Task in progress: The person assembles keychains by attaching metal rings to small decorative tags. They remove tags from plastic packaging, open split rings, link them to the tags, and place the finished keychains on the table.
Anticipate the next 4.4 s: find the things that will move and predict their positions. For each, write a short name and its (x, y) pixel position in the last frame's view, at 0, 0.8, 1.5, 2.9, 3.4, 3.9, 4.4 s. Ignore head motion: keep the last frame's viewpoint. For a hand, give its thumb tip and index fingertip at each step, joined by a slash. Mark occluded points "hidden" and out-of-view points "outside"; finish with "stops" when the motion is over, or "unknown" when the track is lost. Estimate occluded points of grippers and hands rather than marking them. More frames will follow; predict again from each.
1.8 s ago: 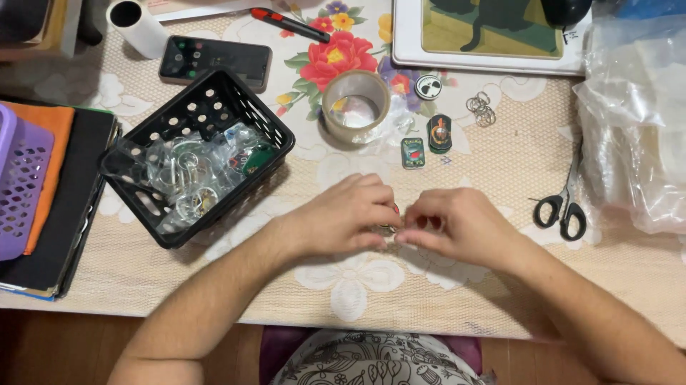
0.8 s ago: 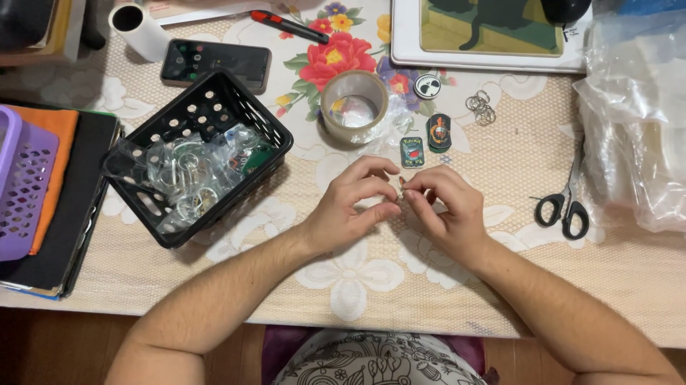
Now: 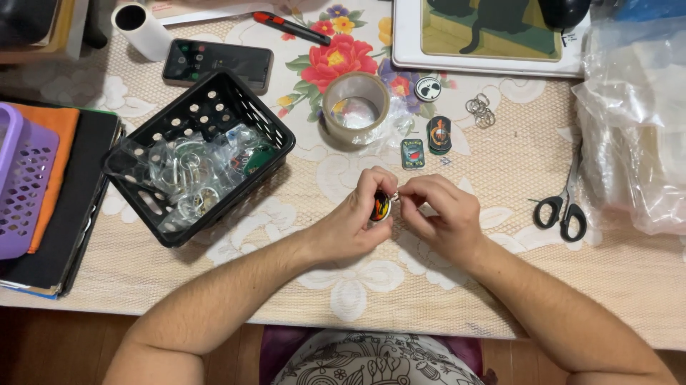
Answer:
round black tag with red and yellow design: (381, 206) (395, 198) stops
left hand: (388, 217)/(390, 195) (393, 201)/(401, 190) (395, 203)/(396, 188) (390, 196)/(388, 193) (397, 205)/(396, 192) (389, 202)/(402, 192) (386, 196)/(397, 196)

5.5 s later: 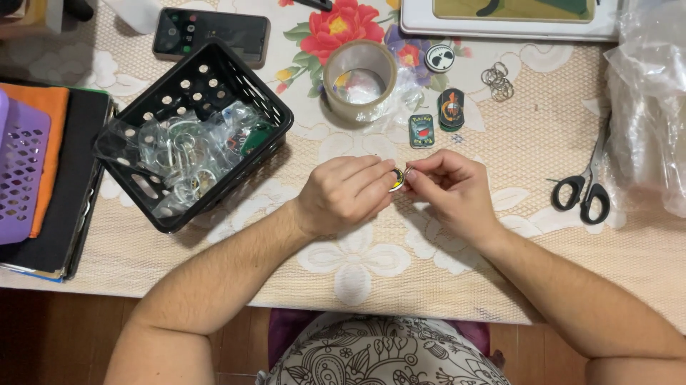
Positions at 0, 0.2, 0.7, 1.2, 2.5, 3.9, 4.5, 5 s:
round black tag with red and yellow design: (396, 180) (396, 179) (401, 183) (387, 164) (438, 55) stops
left hand: (402, 195)/(397, 178) (401, 195)/(396, 177) (406, 200)/(397, 182) (390, 172)/(389, 162) (384, 157)/(384, 132) (389, 181)/(397, 172) (146, 175)/(174, 123) (167, 110)/(161, 111)
right hand: (409, 176)/(408, 169) (413, 176)/(407, 172) (408, 180)/(410, 178) (428, 163)/(423, 158) (449, 47)/(449, 43) (424, 68)/(438, 42) (464, 65)/(476, 45) (439, 101)/(444, 82)

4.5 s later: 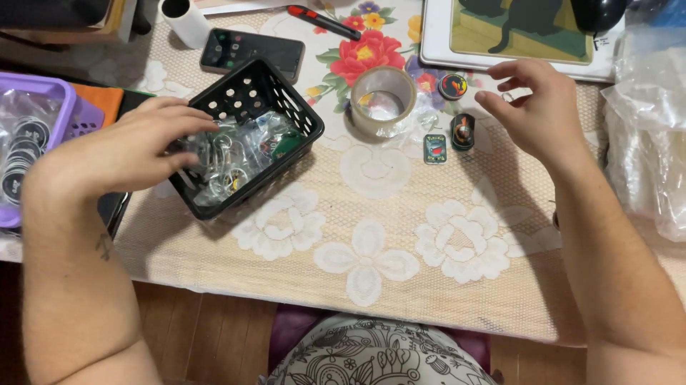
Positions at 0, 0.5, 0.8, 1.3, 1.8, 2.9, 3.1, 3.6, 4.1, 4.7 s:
round red and black mask tag: hidden hidden (403, 176) (398, 207) (415, 216) (415, 216) (415, 216) (424, 218) (419, 219) (419, 207)
small clear plastic sleeve: hidden (235, 116) (388, 173) (448, 179) (496, 155) (413, 108) (423, 113) stops
small metal split ring: hidden hidden hidden hidden (401, 227) (401, 227) (401, 227) (414, 227) (423, 207) (426, 201)
left hand: (188, 172)/(216, 128) (225, 113)/(221, 114) (371, 163)/(374, 148) (412, 207)/(419, 196) (417, 187)/(423, 168) (385, 128)/(379, 123) (392, 137)/(386, 112) (419, 225)/(406, 223) (430, 233)/(421, 194) (419, 210)/(429, 197)
right hand: (479, 95)/(490, 78) (457, 124)/(462, 107) (436, 176)/(406, 162) (470, 163)/(467, 154) (508, 124)/(494, 128) (410, 93)/(406, 85) (427, 102)/(426, 81) (418, 230)/(418, 209) (427, 207)/(422, 206) (428, 203)/(434, 195)

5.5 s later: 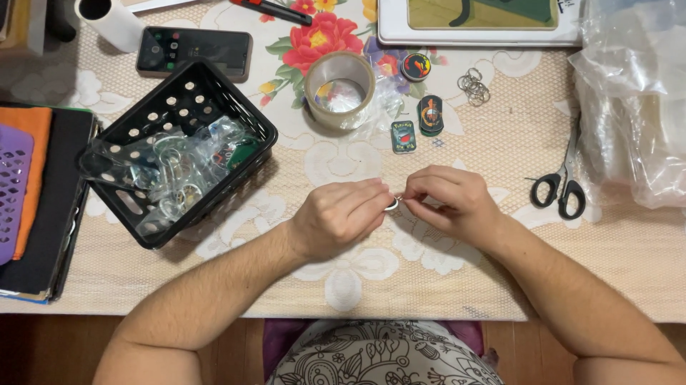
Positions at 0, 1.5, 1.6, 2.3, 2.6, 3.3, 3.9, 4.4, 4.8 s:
round red and black mask tag: (391, 204) (392, 202) (391, 200) (393, 197) (388, 191) (369, 162) (378, 154) (416, 62) (414, 59)
left hand: (388, 210)/(395, 197) (393, 215)/(394, 201) (393, 213)/(393, 200) (392, 211)/(390, 198) (389, 202)/(388, 190) (368, 161)/(372, 130) (373, 165)/(373, 125) stops
right hand: (404, 195)/(405, 195) (403, 198)/(408, 190) (404, 195)/(409, 190) (400, 194)/(398, 191) (398, 200)/(395, 196) (452, 99)/(460, 66) (373, 159)/(383, 132) (420, 80)/(414, 36) (414, 77)/(416, 43)

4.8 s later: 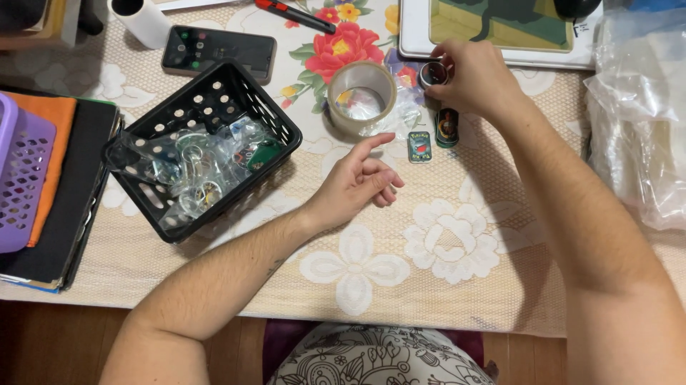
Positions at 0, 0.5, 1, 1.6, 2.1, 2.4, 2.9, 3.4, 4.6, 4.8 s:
round green tag: hidden hidden hidden hidden (412, 178) (419, 179) (421, 192) (391, 216) (384, 220) (384, 220)
small clear plastic sleeve: hidden hidden hidden hidden (399, 181) (400, 182) (419, 186) (441, 148) (395, 95) (390, 88)
left hand: (392, 174)/(394, 137) (401, 202)/(411, 182) (177, 179)/(211, 134) (165, 129)/(188, 126) (383, 169)/(387, 160) (380, 177)/(379, 167) (406, 209)/(415, 185) (408, 219)/(410, 219) (346, 117)/(342, 115) (346, 118)/(346, 120)
right hand: (431, 91)/(435, 59) (425, 98)/(442, 59) (473, 129)/(481, 108) (474, 147)/(479, 126) (423, 181)/(415, 152) (424, 168)/(421, 158) (430, 167)/(427, 157) (467, 134)/(468, 128) (402, 109)/(396, 92) (397, 81)/(391, 69)

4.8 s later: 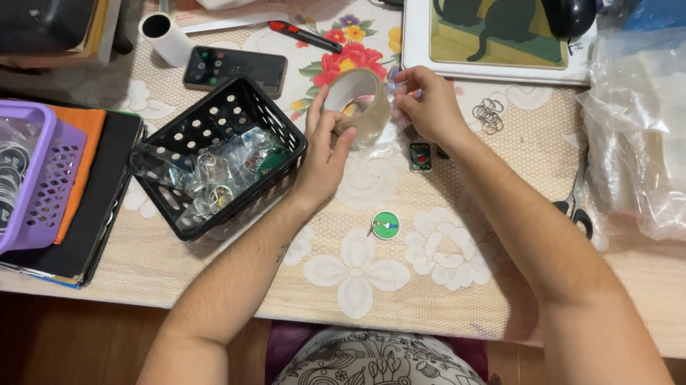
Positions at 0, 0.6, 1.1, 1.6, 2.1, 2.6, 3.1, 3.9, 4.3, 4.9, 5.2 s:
round green tag: (385, 225) (385, 225) (390, 222) (396, 226) (395, 211) (392, 216) (400, 203) (397, 204) (394, 204) (392, 202) (388, 195)
small clear plastic sleeve: (393, 102) (407, 108) stops
small metal split ring: (371, 231) (371, 231) (378, 227) (393, 205) (401, 199) (399, 202) (410, 191) (406, 197) (406, 206) (406, 207) (406, 193)
left hand: (350, 129)/(350, 131) (373, 149)/(366, 122) (390, 244)/(365, 228) (395, 210)/(396, 203) (406, 233)/(402, 202) (401, 226)/(404, 199) (394, 205)/(408, 193) (392, 204)/(403, 197) (394, 205)/(400, 203) (397, 203)/(403, 201) (395, 198)/(402, 195)
right hand: (400, 95)/(394, 84) (411, 140)/(409, 122) (387, 238)/(391, 207) (396, 210)/(397, 203) (400, 211)/(401, 208) (405, 207)/(408, 202) (407, 192)/(415, 186) (408, 198)/(412, 194) (410, 204)/(409, 205) (409, 207)/(405, 207) (408, 197)/(406, 180)

